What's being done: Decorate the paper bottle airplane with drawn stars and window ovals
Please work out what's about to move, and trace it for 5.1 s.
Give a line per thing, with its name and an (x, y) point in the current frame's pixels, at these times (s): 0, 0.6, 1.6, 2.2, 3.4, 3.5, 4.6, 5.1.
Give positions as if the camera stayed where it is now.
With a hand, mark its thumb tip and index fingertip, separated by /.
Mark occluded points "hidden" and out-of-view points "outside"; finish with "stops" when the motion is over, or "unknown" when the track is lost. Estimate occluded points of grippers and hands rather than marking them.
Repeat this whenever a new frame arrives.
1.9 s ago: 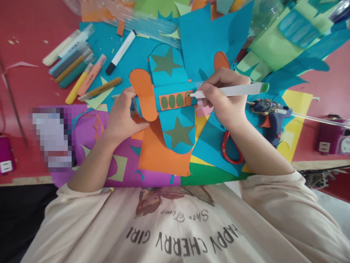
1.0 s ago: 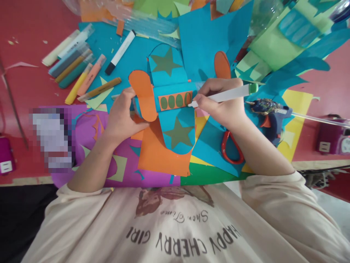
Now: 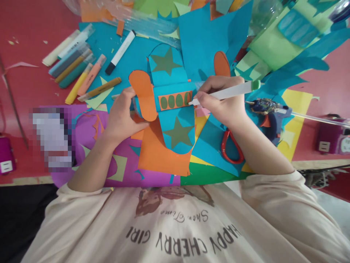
blue and orange paper bottle airplane: (176, 99) (176, 98) (176, 98) (176, 98) (177, 98) (177, 98) (190, 93) (191, 97)
white marker with green end: (225, 94) (228, 90) (228, 92) (229, 90) (231, 90) (231, 90) (201, 118) (188, 126)
left hand: (149, 119)/(142, 93) (147, 118)/(143, 96) (150, 119)/(143, 91) (148, 118)/(143, 95) (150, 118)/(143, 94) (149, 118)/(143, 94) (164, 122)/(156, 100) (168, 122)/(160, 102)
right hand: (188, 93)/(200, 103) (196, 82)/(201, 95) (197, 93)/(203, 102) (197, 82)/(202, 96) (199, 84)/(206, 98) (197, 82)/(205, 97) (177, 117)/(172, 115) (168, 127)/(168, 126)

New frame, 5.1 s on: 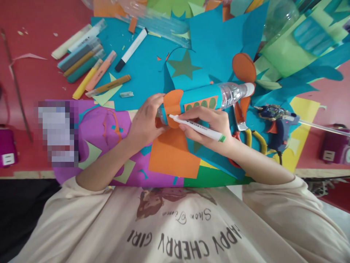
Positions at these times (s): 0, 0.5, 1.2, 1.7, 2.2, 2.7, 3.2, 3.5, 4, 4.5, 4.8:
white marker with green end: (198, 128) (199, 127) (208, 124) (211, 123) (212, 122) (207, 124) (201, 131) (198, 132) (208, 128) (200, 121) (200, 123)
right hand: (178, 128)/(178, 126) (180, 125)/(179, 124) (187, 118)/(189, 120) (190, 115)/(192, 118) (192, 115)/(192, 118) (188, 118)/(188, 121) (182, 125)/(183, 127) (179, 127)/(180, 129) (186, 124)/(186, 125) (181, 121)/(180, 116) (181, 121)/(180, 119)

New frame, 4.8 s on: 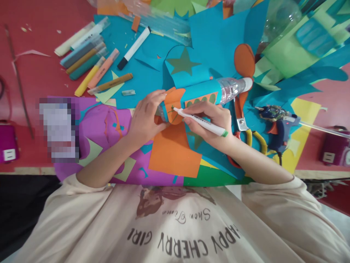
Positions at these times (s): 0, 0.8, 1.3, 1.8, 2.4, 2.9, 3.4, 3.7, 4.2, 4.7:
white marker with green end: (201, 121) (198, 129) (203, 120) (203, 119) (204, 121) (206, 125) (209, 126) (211, 126) (197, 124) (196, 124)
right hand: (183, 120)/(182, 117) (179, 126)/(179, 127) (184, 118)/(182, 115) (183, 117)/(181, 113) (186, 117)/(184, 117) (187, 119)/(188, 122) (188, 118)/(193, 126) (190, 119)/(194, 126) (179, 124)/(176, 121) (179, 123)/(176, 121)

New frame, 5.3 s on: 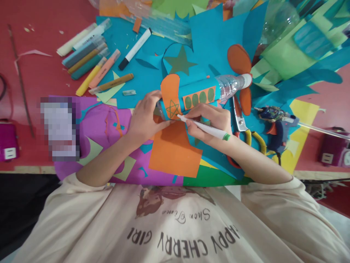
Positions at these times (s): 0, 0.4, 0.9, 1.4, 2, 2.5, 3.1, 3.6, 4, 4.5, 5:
white marker with green end: (204, 127) (207, 127) (215, 129) (205, 119) (206, 121) (206, 123) (207, 120) (213, 122) stops
right hand: (184, 122)/(186, 124) (187, 120)/(189, 126) (195, 121)/(194, 125) (186, 116)/(184, 114) (185, 117)/(185, 118) (185, 118)/(185, 120) (186, 116)/(187, 117) (192, 117)/(192, 120) (188, 117)/(190, 120) (188, 117)/(191, 120) (191, 116)/(191, 120)

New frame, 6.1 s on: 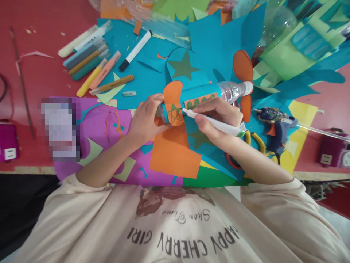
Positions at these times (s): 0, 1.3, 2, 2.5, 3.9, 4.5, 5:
white marker with green end: (214, 123) (204, 125) (205, 123) (206, 123) (206, 126) (207, 127) (200, 130)
right hand: (193, 117)/(191, 118) (183, 122)/(182, 123) (185, 119)/(184, 119) (186, 118)/(185, 119) (185, 121)/(187, 125) (187, 121)/(187, 126) (182, 125)/(182, 126)

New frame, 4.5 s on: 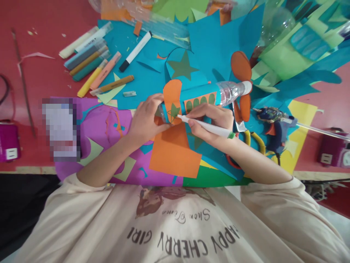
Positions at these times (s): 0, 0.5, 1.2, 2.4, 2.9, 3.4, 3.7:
white marker with green end: (207, 126) (200, 129) (199, 130) (201, 127) (196, 125) stops
right hand: (186, 121)/(187, 125) (181, 125)/(182, 126) (181, 126)/(182, 128) (182, 124)/(181, 123) (179, 126)/(176, 122) stops

